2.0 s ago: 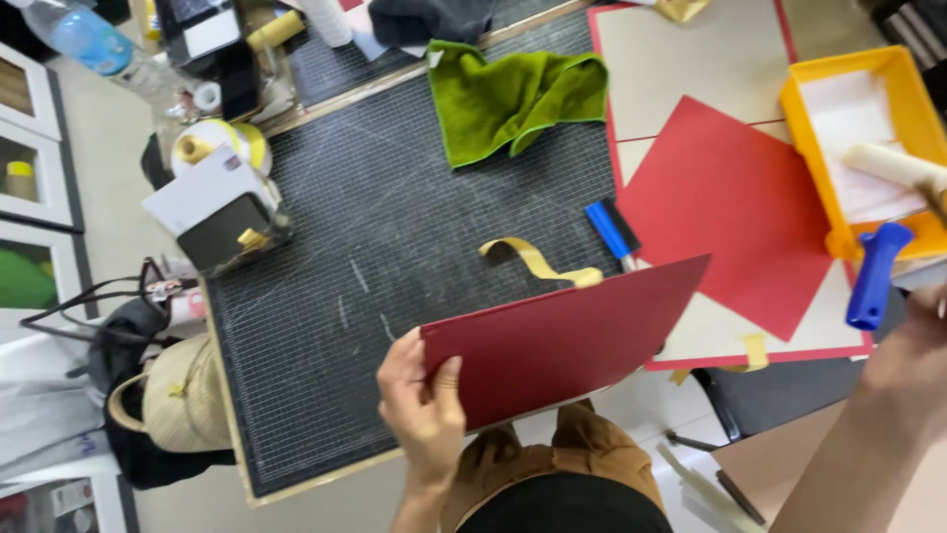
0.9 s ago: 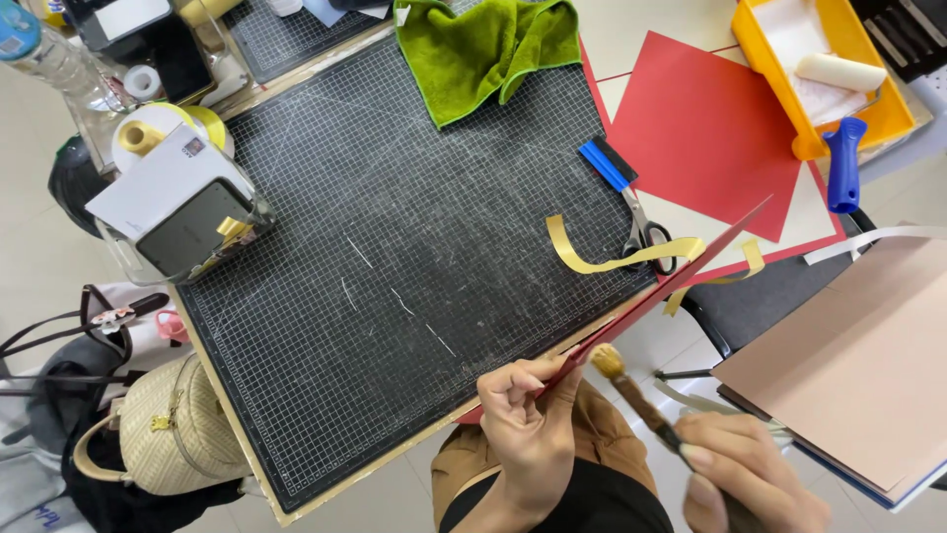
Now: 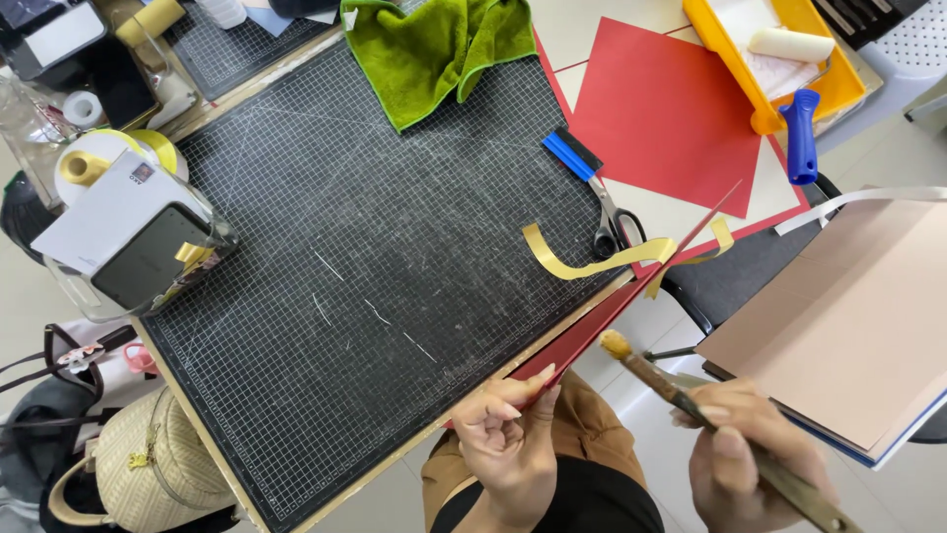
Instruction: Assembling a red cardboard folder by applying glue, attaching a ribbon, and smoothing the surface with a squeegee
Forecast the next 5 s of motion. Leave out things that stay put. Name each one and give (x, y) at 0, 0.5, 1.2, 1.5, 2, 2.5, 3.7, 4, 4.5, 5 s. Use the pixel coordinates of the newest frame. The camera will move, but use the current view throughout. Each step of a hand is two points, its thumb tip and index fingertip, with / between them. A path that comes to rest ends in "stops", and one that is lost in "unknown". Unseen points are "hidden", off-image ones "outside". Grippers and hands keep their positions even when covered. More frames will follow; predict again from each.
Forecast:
wooden glue brush: (707, 419) (695, 440) (668, 467) (718, 440) (783, 365) (749, 370) (738, 405) (738, 413) (720, 461) (706, 464)
left hand: (554, 394)/(511, 414) (557, 400)/(518, 424) (558, 398)/(524, 434) (555, 401)/(515, 424) (552, 396)/(517, 433) (558, 393)/(525, 440) (557, 396)/(521, 432) (556, 399)/(519, 424) stops
right hand: (733, 435)/(722, 421) (716, 457)/(703, 436) (695, 494)/(677, 472) (731, 447)/(713, 430) (786, 355)/(779, 358) (757, 361)/(747, 360) (744, 405)/(729, 396) (746, 410)/(735, 402) (733, 457)/(715, 442) (714, 474)/(694, 471)

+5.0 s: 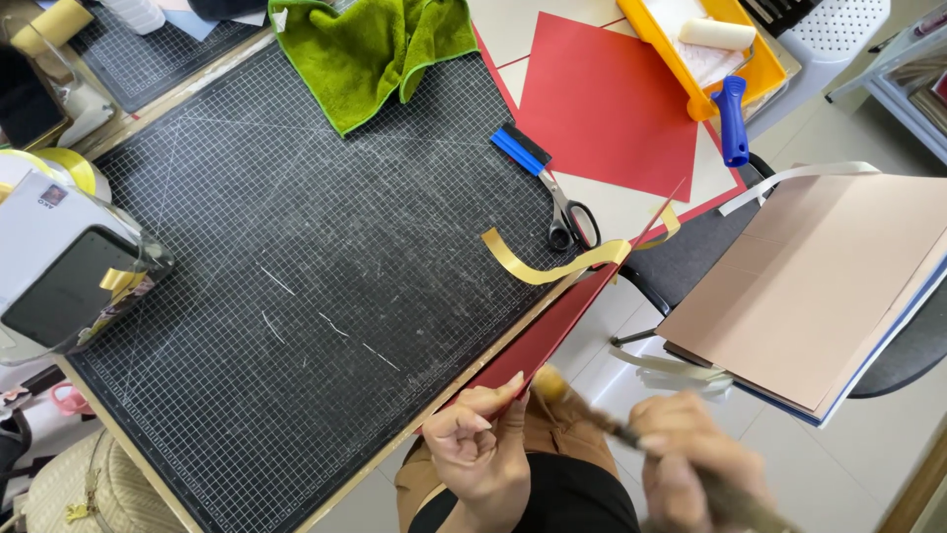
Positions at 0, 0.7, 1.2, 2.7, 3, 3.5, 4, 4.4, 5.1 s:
dark red cardboard folder: (555, 323) (552, 313) (524, 259) (422, 270) (418, 278) stops
wooden glue brush: (658, 452) (619, 459) (841, 111) hidden hidden hidden hidden hidden hidden
green microfiber cloth: (367, 53) (367, 53) (367, 53) (349, 63) (365, 88) (365, 95) (352, 118) (342, 132) (278, 91)
gold satin ribbon strip: (550, 274) (549, 269) (537, 199) (363, 177) stops
left hand: (520, 399)/(484, 429) (525, 390)/(483, 411) (439, 324)/(391, 349) (370, 262)/(330, 244) (373, 261)/(332, 243) (373, 262)/(332, 243) (365, 262)/(334, 245) (365, 265)/(342, 251) (358, 265)/(332, 246)
right hand: (666, 461)/(648, 459) (637, 478)/(622, 468) (810, 135)/(811, 132) (404, 27)/(416, 38) (389, 186)/(377, 189) (370, 196)/(363, 209) (326, 236)/(318, 240) (300, 256)/(286, 258) (235, 37)/(219, 29)

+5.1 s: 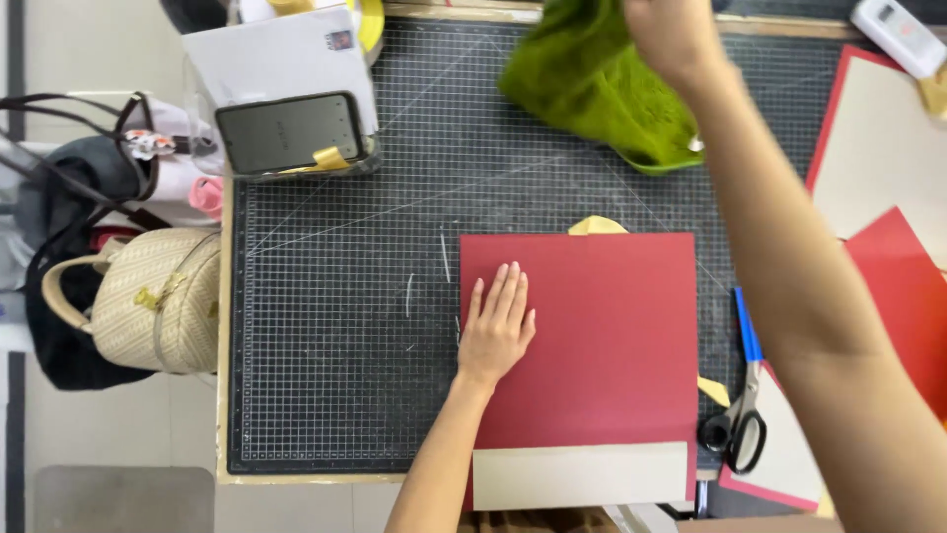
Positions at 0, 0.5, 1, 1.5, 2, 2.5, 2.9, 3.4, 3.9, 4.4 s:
blue and black squeegee: (747, 326) (752, 312) (601, 240) (588, 240) (594, 241) (607, 257) (616, 253) (620, 249) (583, 265) (599, 273)
right hand: (637, 32)/(637, 19) (727, 313)/(775, 303) (588, 249)/(614, 218) (577, 249)/(603, 223) (592, 251)/(605, 220) (580, 231)/(585, 231) (578, 238)/(584, 240) (585, 233)/(586, 235) (603, 276)/(590, 257) (593, 282)/(576, 263)

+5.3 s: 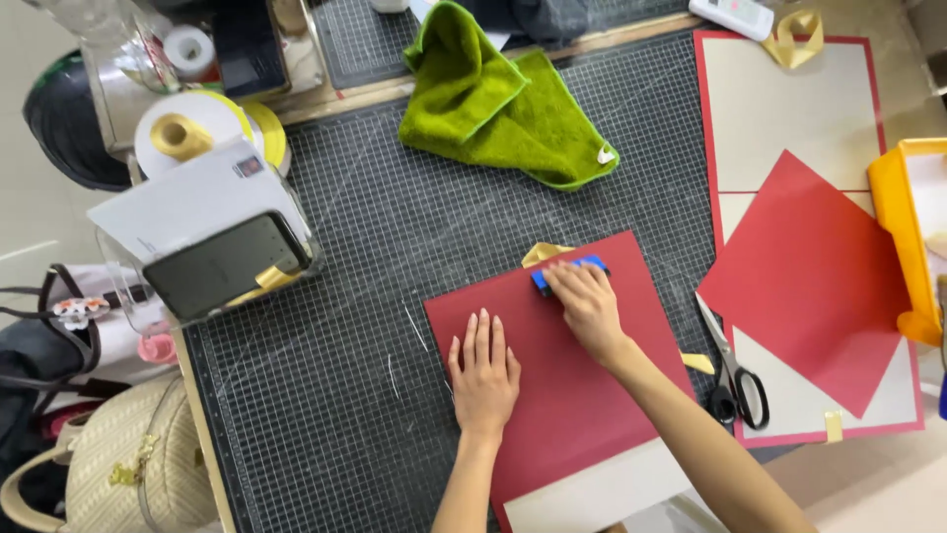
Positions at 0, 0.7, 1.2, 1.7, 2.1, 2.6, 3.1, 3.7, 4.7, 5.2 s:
blue and black squeegee: (568, 272) (574, 273) (564, 259) (528, 270) (487, 279) (517, 274) (434, 307) (495, 283) (645, 229) (663, 394)
left hand: (509, 349)/(500, 318) (508, 349)/(500, 317) (509, 349)/(501, 317) (509, 351)/(499, 319) (487, 351)/(488, 329) (450, 359)/(433, 333) (461, 355)/(419, 337) (465, 354)/(420, 335) (467, 354)/(431, 335) (530, 360)/(504, 322)
right hand: (568, 284)/(545, 272) (571, 283)/(548, 266) (562, 272)/(542, 259) (516, 273)/(539, 248) (488, 278)/(506, 247) (506, 273)/(521, 244) (437, 305)/(450, 271) (488, 286)/(508, 259) (641, 221)/(666, 200) (658, 394)/(656, 372)

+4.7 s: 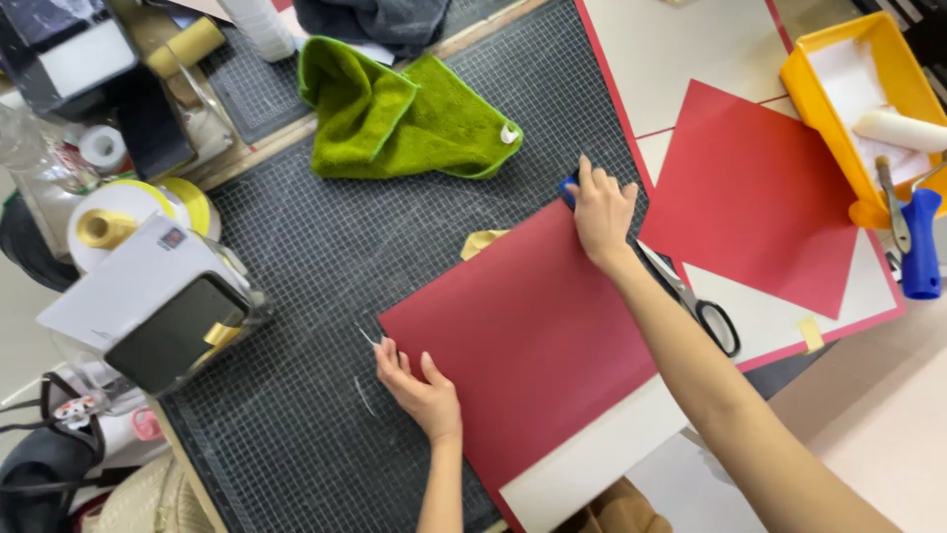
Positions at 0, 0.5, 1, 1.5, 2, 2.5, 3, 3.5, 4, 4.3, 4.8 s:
blue and black squeegee: (571, 190) (630, 344) (547, 210) (500, 290) (497, 280) (499, 291) (507, 355) (502, 361) (495, 370) (482, 367) (518, 323)
left hand: (420, 354)/(378, 346) (483, 344)/(449, 315) (487, 338)/(442, 302) (462, 326)/(432, 302) (463, 325)/(429, 303) (462, 324)/(429, 302) (464, 324)/(428, 304) (459, 325)/(425, 307) (368, 385)/(361, 345) (370, 382)/(367, 343) (375, 376)/(374, 338)
right hand: (566, 184)/(582, 157) (626, 345)/(618, 324) (546, 219)/(538, 191) (506, 277)/(489, 259) (498, 288)/(486, 265) (503, 305)/(488, 284) (509, 350)/(493, 338) (506, 359)/(491, 345) (500, 346)/(486, 335) (487, 350)/(481, 338) (505, 336)/(508, 311)

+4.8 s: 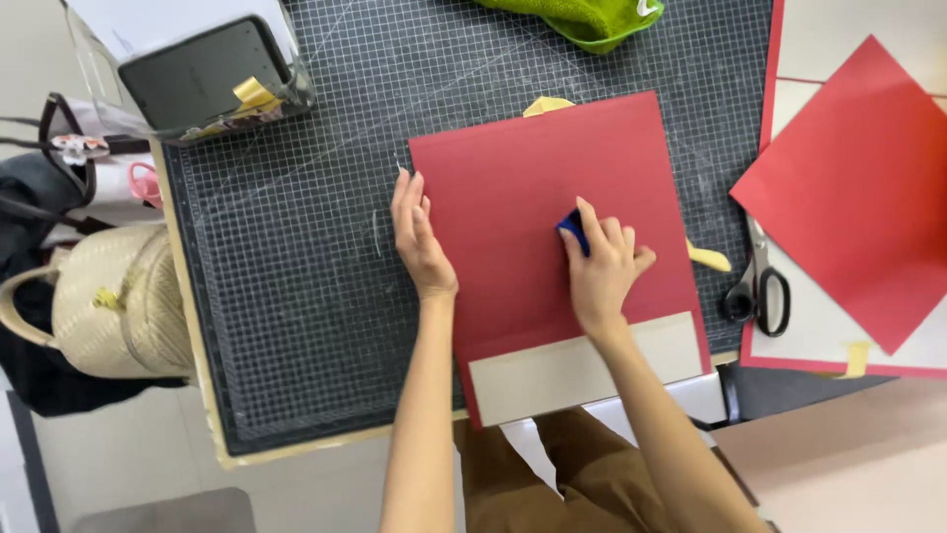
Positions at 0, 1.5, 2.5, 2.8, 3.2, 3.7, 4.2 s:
blue and black squeegee: (573, 230) (502, 241) (466, 184) (446, 206) (447, 212) (454, 284) (455, 328)
left hand: (412, 208)/(421, 176) (417, 209)/(426, 174) (561, 449)/(592, 430) (552, 441)/(586, 428) (556, 444)/(582, 430) stops
right hand: (552, 239)/(570, 211) (497, 246)/(507, 219) (480, 190)/(457, 166) (465, 214)/(443, 195) (468, 222)/(442, 204) (464, 271)/(447, 250) (483, 306)/(445, 301)

